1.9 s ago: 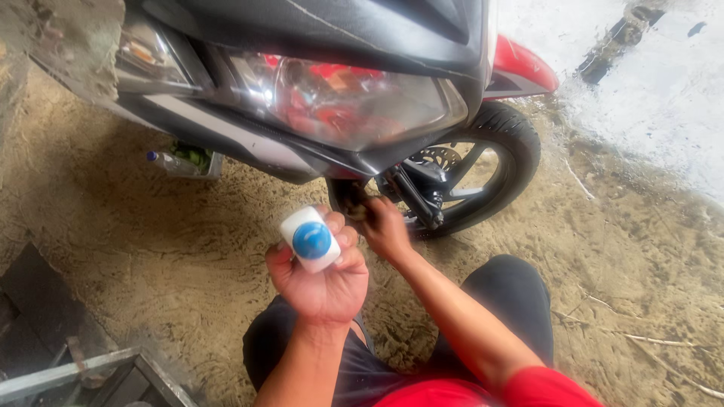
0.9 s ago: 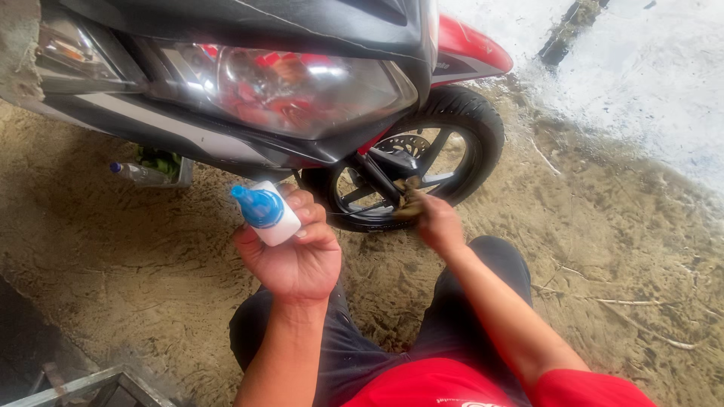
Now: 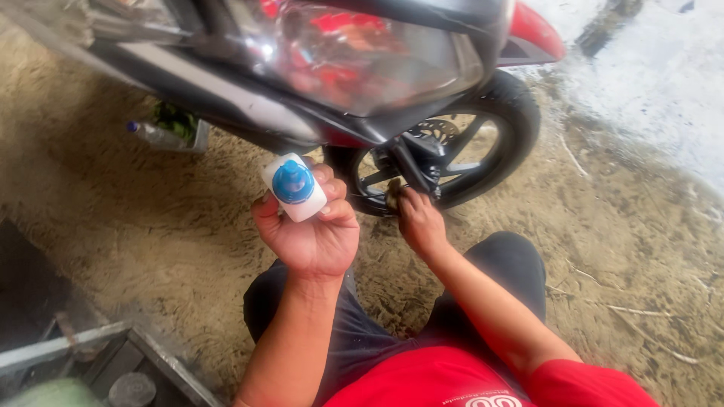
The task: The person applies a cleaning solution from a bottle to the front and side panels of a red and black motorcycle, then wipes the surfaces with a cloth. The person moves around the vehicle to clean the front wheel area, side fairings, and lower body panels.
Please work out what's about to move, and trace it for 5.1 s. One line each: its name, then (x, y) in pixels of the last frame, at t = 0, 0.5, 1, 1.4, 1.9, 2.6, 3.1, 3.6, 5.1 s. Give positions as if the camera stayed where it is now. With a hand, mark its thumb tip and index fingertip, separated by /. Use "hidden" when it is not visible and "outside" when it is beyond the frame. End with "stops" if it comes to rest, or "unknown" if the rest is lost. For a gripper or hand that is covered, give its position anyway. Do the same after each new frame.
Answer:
white squeeze bottle with blue nozzle: (295, 188) (216, 229) (226, 226) (309, 195) (393, 218) (423, 199) (336, 228) (317, 245) (341, 268)
dirty brown cleaning cloth: (395, 194) (316, 178) (327, 199) (436, 164) (463, 192) (518, 249) (513, 161) (470, 166) (447, 142)
motorcycle front wheel with red fender: (458, 124) (458, 124) (458, 124) (458, 124) (463, 120) (478, 185) (439, 216) stops
left hand: (271, 195)/(299, 169) (192, 244)/(218, 206) (203, 242)/(224, 196) (284, 202)/(315, 170) (359, 214)/(388, 195) (385, 204)/(407, 180) (307, 251)/(316, 220) (304, 274)/(271, 244) (303, 315)/(295, 271)
right hand: (406, 210)/(403, 201) (320, 180)/(330, 179) (332, 206)/(331, 194) (445, 178)/(433, 166) (530, 58)/(525, 64) (504, 245)/(508, 215) (520, 179)/(512, 133) (464, 195)/(463, 134) (443, 150)/(423, 98)

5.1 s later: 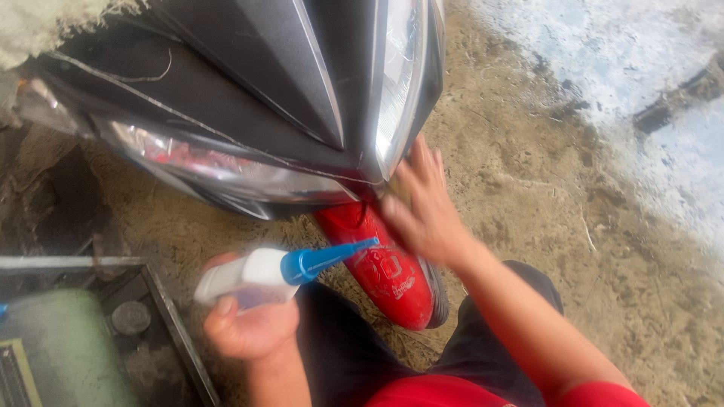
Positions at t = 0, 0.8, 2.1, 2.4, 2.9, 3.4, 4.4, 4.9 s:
white squeeze bottle with blue nozzle: (268, 275) (296, 355) (262, 277) (260, 269) (257, 243) (252, 263) (339, 294) (353, 356)
dirty brown cleaning cloth: (396, 194) (363, 250) (390, 196) (407, 194) (438, 191) outside outside (418, 183)
left hand: (219, 303)/(231, 266) (260, 399)/(264, 345) (227, 295)/(245, 258) (220, 290)/(238, 253) (220, 274)/(237, 230) (212, 295)/(228, 244) (324, 336)/(314, 289) outside/(326, 362)
right hand: (389, 201)/(387, 152) (384, 268)/(377, 209) (399, 214)/(401, 170) (393, 145)/(387, 128) (437, 208)/(450, 168) outside (446, 22)/outside (425, 185)/(431, 175)

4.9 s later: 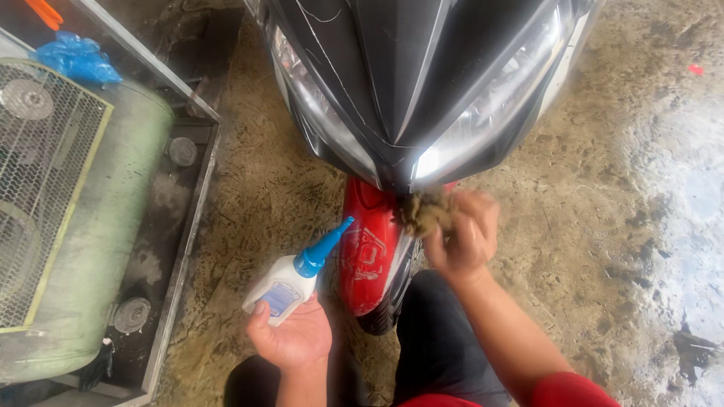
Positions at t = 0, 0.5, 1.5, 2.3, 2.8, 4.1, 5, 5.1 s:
white squeeze bottle with blue nozzle: (288, 283) (282, 245) (305, 233) (332, 246) (318, 240) (326, 225) (333, 240) (343, 242)
dirty brown cleaning cloth: (428, 213) (326, 256) hidden (427, 207) (422, 202) hidden (474, 193) (446, 201)
motorcycle front wheel with red fender: (377, 249) (368, 241) (362, 231) (353, 222) stops
left hand: (256, 305)/(269, 271) (250, 262)/(268, 231) (273, 247)/(286, 225) (302, 256)/(312, 234) (288, 247)/(301, 222) (294, 227)/(315, 208) (303, 243)/(318, 225) (311, 243)/(325, 226)
right hand: (432, 218)/(441, 214) (336, 252)/(330, 221) (435, 168)/(444, 147) (425, 204)/(442, 196) (417, 211)/(428, 212) (460, 136)/(469, 129) (477, 200)/(481, 187) (441, 212)/(450, 193)

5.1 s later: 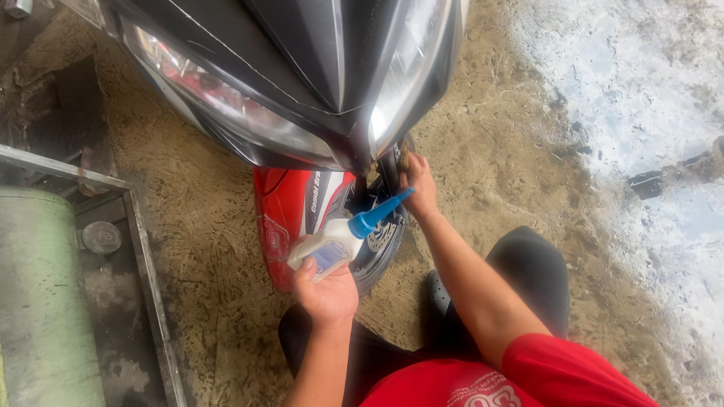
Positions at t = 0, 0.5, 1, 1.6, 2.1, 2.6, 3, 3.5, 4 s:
white squeeze bottle with blue nozzle: (335, 242) (349, 239) (330, 239) (310, 239) (288, 260) (287, 268) (296, 265) (285, 273) (284, 301)
dirty brown cleaning cloth: (405, 158) (416, 168) (412, 167) (386, 212) (381, 199) (360, 209) (354, 236) (345, 239) (359, 208)
left hand: (304, 260)/(309, 236) (321, 254)/(321, 231) (300, 256)/(305, 232) (279, 258)/(287, 228) (255, 282)/(265, 252) (259, 289)/(272, 261) (267, 285)/(275, 255) (259, 300)/(258, 272) (266, 332)/(261, 308)
right hand: (405, 171)/(405, 149) (418, 170)/(418, 172) (421, 178)/(417, 169) (389, 218)/(386, 205) (383, 213)/(383, 198) (355, 203)/(356, 197) (354, 248)/(350, 238) (349, 250)/(339, 226) (354, 238)/(347, 221)

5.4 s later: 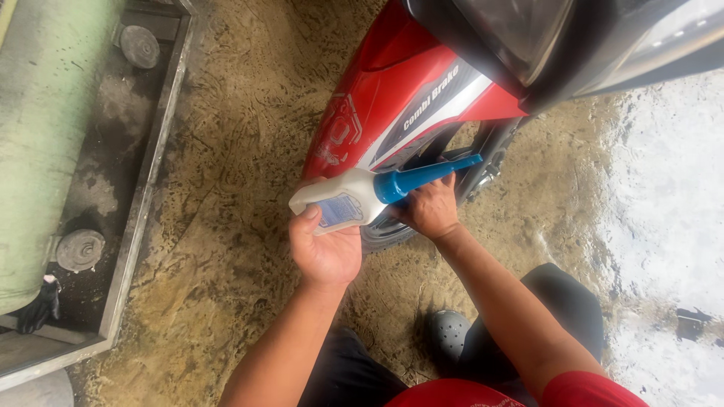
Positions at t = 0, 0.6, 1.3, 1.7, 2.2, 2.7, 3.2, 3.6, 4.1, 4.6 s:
white squeeze bottle with blue nozzle: (348, 198) (317, 197) (311, 212) (322, 216) (330, 217) (334, 219) (334, 214) (327, 224) (335, 223) (332, 214)
dirty brown cleaning cloth: hidden (391, 195) (400, 198) (393, 192) hidden hidden hidden hidden hidden (406, 179)
left hand: (309, 208)/(319, 179) (278, 209)/(298, 181) (270, 228)/(288, 195) (282, 228)/(301, 199) (291, 230)/(307, 200) (297, 232)/(315, 202) (293, 227)/(312, 197) (286, 235)/(308, 201) (293, 233)/(321, 200) (292, 224)/(319, 193)
right hand: (386, 206)/(397, 179) (402, 201)/(397, 194) (394, 194)/(398, 182) (394, 191)/(400, 185) (393, 199)/(388, 187) (400, 199)/(395, 192) (392, 217)/(405, 187) (391, 201)/(391, 185) (385, 198)/(384, 190) (400, 186)/(399, 178)

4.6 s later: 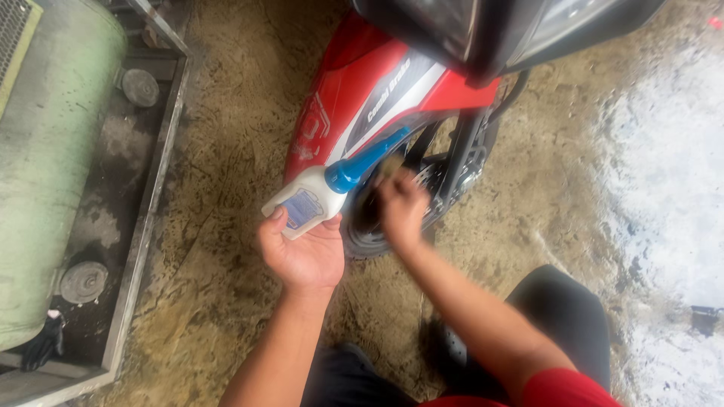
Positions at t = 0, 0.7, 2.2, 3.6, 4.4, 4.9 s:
white squeeze bottle with blue nozzle: (312, 198) (315, 196) (288, 222) (310, 222) (300, 214) (295, 225)
dirty brown cleaning cloth: (390, 173) (373, 200) (378, 227) hidden (367, 212) (375, 218)
left hand: (274, 208)/(299, 180) (276, 206)/(297, 179) (248, 234)/(272, 205) (272, 233)/(297, 204) (265, 221)/(290, 193) (258, 236)/(284, 206)
right hand: (385, 180)/(383, 173) (366, 207)/(369, 202) (369, 233)/(388, 217) (364, 222)/(361, 205) (360, 226)/(361, 226) (364, 223)/(370, 218)

